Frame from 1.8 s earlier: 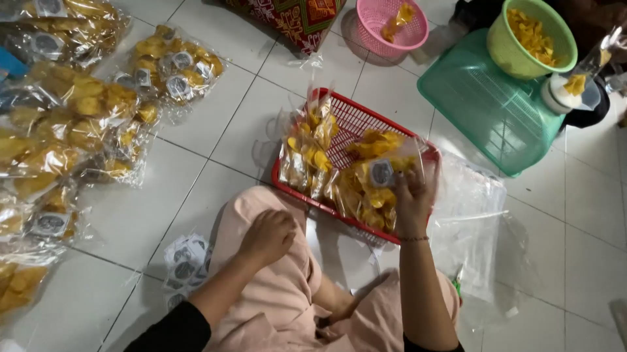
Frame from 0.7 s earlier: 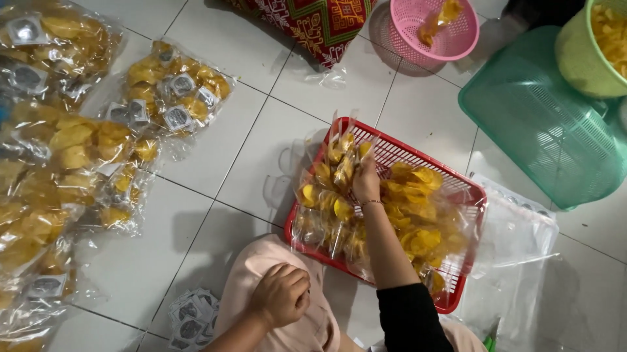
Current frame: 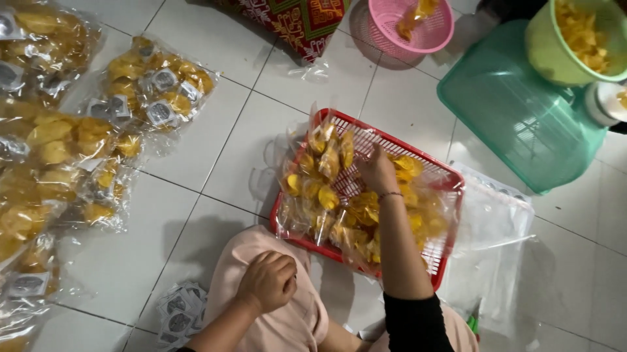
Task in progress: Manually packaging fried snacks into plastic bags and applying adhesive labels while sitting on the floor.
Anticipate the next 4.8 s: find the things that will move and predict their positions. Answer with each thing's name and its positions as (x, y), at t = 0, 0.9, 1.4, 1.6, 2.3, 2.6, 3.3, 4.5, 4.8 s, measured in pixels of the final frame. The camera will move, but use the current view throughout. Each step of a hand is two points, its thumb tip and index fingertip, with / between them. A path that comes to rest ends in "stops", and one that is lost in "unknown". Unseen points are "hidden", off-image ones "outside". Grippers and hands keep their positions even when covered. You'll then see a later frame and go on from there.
clear bag of yellow chips: hidden (416, 204) (318, 321) (310, 351) outside outside outside outside outside
left hand: (291, 277)/(293, 273) (287, 287)/(286, 286) (318, 312)/(300, 262) (302, 335)/(305, 300) outside outside outside (168, 346)/(159, 331) outside/(146, 333)
right hand: (356, 162)/(374, 144) (437, 189)/(437, 187) outside outside outside outside outside outside outside

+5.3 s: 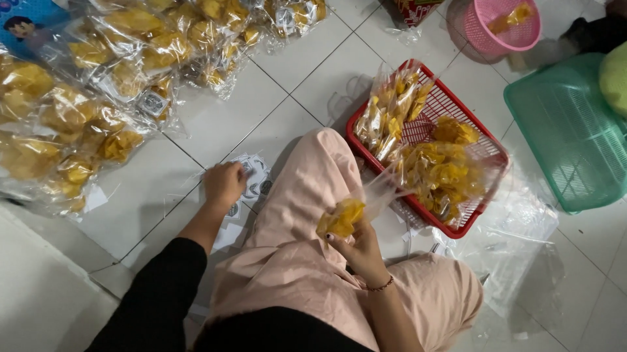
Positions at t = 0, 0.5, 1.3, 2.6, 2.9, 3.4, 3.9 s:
clear bag of yellow chips: (347, 215) (360, 216) (362, 207) (356, 206) (357, 207) (365, 196) (362, 196)
white label with black logo: (241, 176) (346, 199) (419, 222) (376, 224) (368, 228) (399, 213) (395, 215)
left hand: (243, 176)/(241, 175) (348, 203)/(351, 195) (346, 222)/(355, 184) (335, 213)/(350, 176) (341, 216)/(356, 177) (332, 193)/(334, 167) (344, 200)/(342, 168)
right hand: (324, 237)/(333, 213) (344, 235)/(350, 221) (417, 228)/(443, 205) (391, 271)/(390, 233) (383, 241)/(376, 229) (423, 229)/(421, 217) (406, 224)/(414, 215)

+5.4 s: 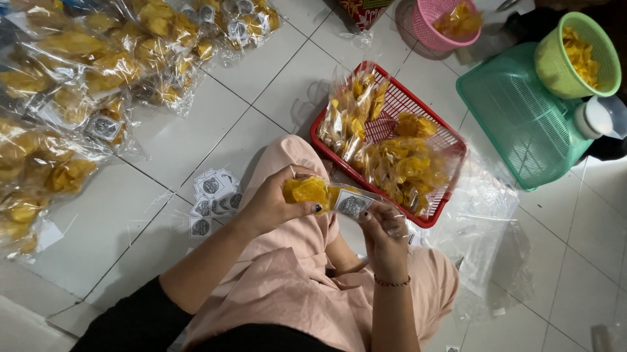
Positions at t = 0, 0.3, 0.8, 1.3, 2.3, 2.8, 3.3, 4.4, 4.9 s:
clear bag of yellow chips: (325, 196) (323, 197) (323, 196) (322, 197) (337, 195) (340, 215) (325, 192) (342, 166) (361, 182)
white label with black logo: (352, 204) (344, 203) (346, 205) (343, 204) (339, 194) hidden hidden hidden hidden
left hand: (315, 212)/(313, 177) (315, 211)/(313, 176) (319, 212)/(315, 178) (314, 212)/(314, 181) (306, 193)/(324, 182) (328, 196)/(337, 212) (336, 154)/(345, 145) (333, 153)/(348, 161) (371, 158)/(381, 151)
right hand: (368, 214)/(371, 209) (366, 217)/(364, 207) (360, 215)/(364, 205) (358, 220)/(361, 210) (396, 221)/(414, 182) (363, 201)/(356, 193) (354, 175)/(348, 164) (369, 163)/(361, 146) (380, 166)/(376, 160)

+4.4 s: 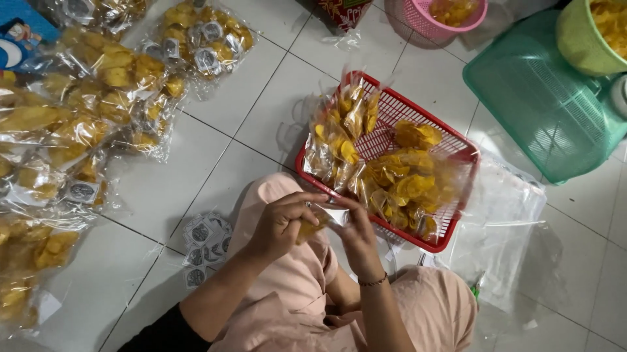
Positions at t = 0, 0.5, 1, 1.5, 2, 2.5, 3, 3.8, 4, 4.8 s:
clear bag of yellow chips: (318, 220) (343, 233) (381, 130) (384, 130) (377, 130) stops
clear bag of yellow chips: (417, 135) (417, 135) (417, 135) (417, 135) (417, 135) (431, 140) (441, 135) (356, 232) (363, 229) (339, 264)
left hand: (299, 218)/(316, 227) (345, 216)/(356, 205) (401, 114)/(401, 115) (397, 101)/(414, 95) (379, 134)/(381, 132) (411, 132)/(432, 114) (428, 121)/(430, 122) (328, 249)/(333, 239) (335, 246)/(338, 234) (323, 288)/(339, 254)
right hand: (341, 228)/(335, 199) (360, 217)/(354, 212) (472, 260)/(471, 254) (462, 268)/(460, 263) (461, 266)/(458, 260) (462, 266)/(458, 262) (460, 265)/(456, 261) (450, 261)/(455, 252) (355, 264)/(376, 241) (404, 301)/(414, 299)

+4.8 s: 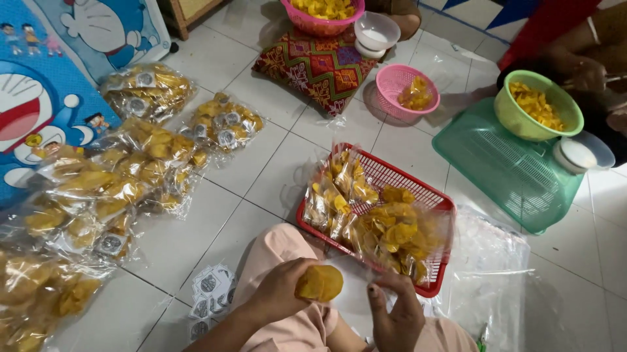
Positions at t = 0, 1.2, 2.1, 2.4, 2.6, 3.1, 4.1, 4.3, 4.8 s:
clear bag of yellow chips: (323, 284) (281, 306) (298, 309) (285, 329) (271, 342) (271, 341) (281, 308) (278, 302) (272, 305)
white label with black logo: hidden hidden hidden hidden hidden (186, 288) (297, 294) (333, 296) (316, 310)
left hand: (309, 300)/(320, 266) (264, 327)/(262, 305) (208, 302)/(206, 298) (175, 313)/(171, 304) (187, 304)/(172, 299) (189, 294)/(186, 298) (280, 333)/(271, 290) (267, 326)/(260, 289) (262, 318)/(256, 289)
right hand: (370, 290)/(376, 286) outside/(317, 312) (286, 317)/(286, 309) (274, 344)/(274, 324) outside/(257, 338) outside/(256, 337) (292, 324)/(279, 315) (338, 313)/(344, 297) (323, 317)/(338, 303)

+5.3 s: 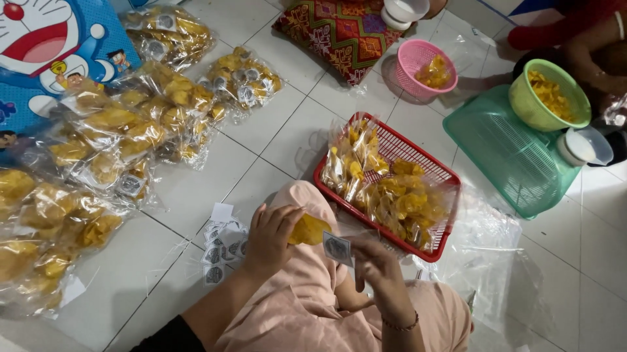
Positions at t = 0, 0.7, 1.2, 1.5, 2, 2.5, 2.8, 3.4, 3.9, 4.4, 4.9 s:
clear bag of yellow chips: (312, 231) (308, 210) (309, 203) (345, 225) (402, 267) (406, 267) (389, 247) (385, 251) (413, 278) (412, 277) (355, 239)
white label with black logo: (338, 248) (350, 212) (349, 212) (380, 238) (432, 293) (427, 294) (409, 264) (404, 258) (427, 286) (414, 280) (350, 244)
left hand: (294, 235)/(302, 210) (283, 227)/(265, 180) (287, 210)/(285, 176) (327, 233)/(334, 192) (379, 271)/(394, 225) (386, 270)/(395, 228) (375, 259)/(379, 217) (383, 268)/(376, 226) (409, 291)/(410, 253) (401, 284)/(395, 251) (337, 246)/(332, 224)
right hand: (362, 266)/(348, 242) (365, 216)/(361, 208) (361, 222)/(365, 209) (405, 252)/(400, 239) (464, 324)/(467, 320) (447, 312)/(452, 305) (432, 280)/(434, 266) (418, 272)/(421, 253) (450, 299)/(446, 288) (472, 303)/(470, 285) (401, 245)/(400, 227)

